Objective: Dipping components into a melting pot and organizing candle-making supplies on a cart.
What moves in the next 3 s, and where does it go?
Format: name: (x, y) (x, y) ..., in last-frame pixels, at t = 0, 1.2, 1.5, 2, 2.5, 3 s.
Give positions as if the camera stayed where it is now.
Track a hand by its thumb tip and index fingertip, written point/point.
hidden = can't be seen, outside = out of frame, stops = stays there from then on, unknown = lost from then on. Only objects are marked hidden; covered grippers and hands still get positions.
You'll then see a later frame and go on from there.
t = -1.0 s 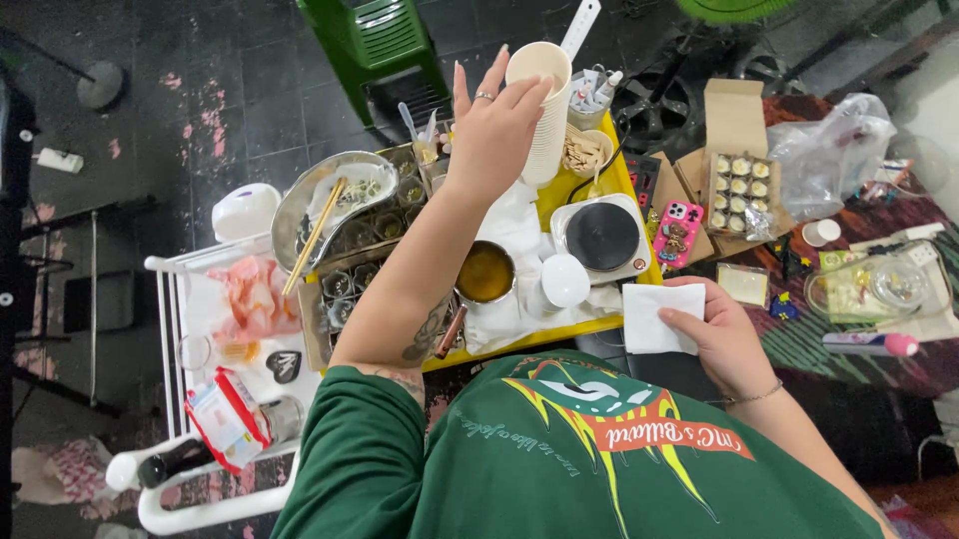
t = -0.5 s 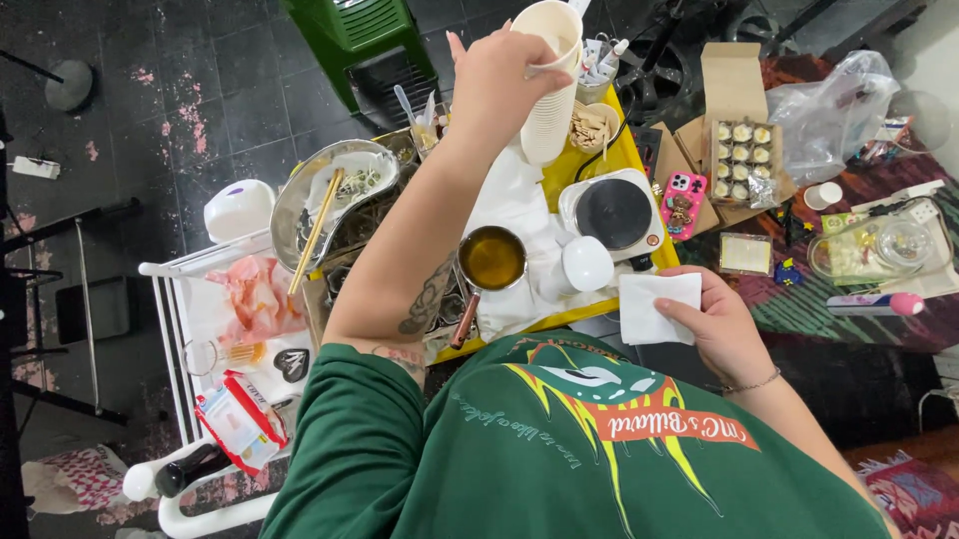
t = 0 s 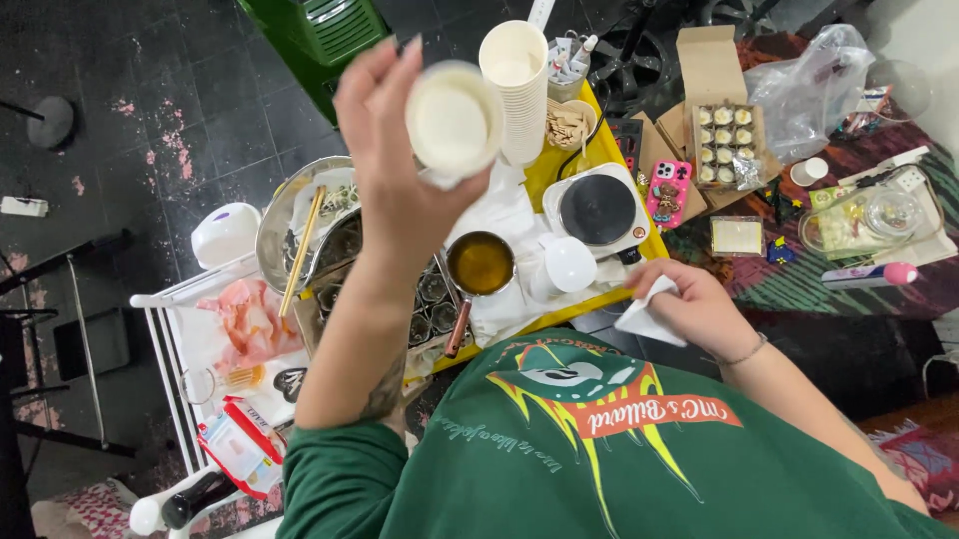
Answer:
white paper cup: (453, 123) (562, 206) (535, 210) (531, 295) (503, 310) (510, 299)
folded white tissue: (649, 314) hidden hidden (598, 257) hidden hidden
left hand: (490, 153)/(433, 74) (549, 226)/(581, 219) (539, 240)/(513, 172) (552, 333)/(542, 238) (517, 346)/(500, 302) (480, 277)/(483, 241)
right hand: (650, 307)/(638, 297) (551, 303)/(558, 245) (590, 316)/(583, 213) (641, 300)/(613, 281) (544, 312)/(510, 286) (531, 346)/(507, 326)

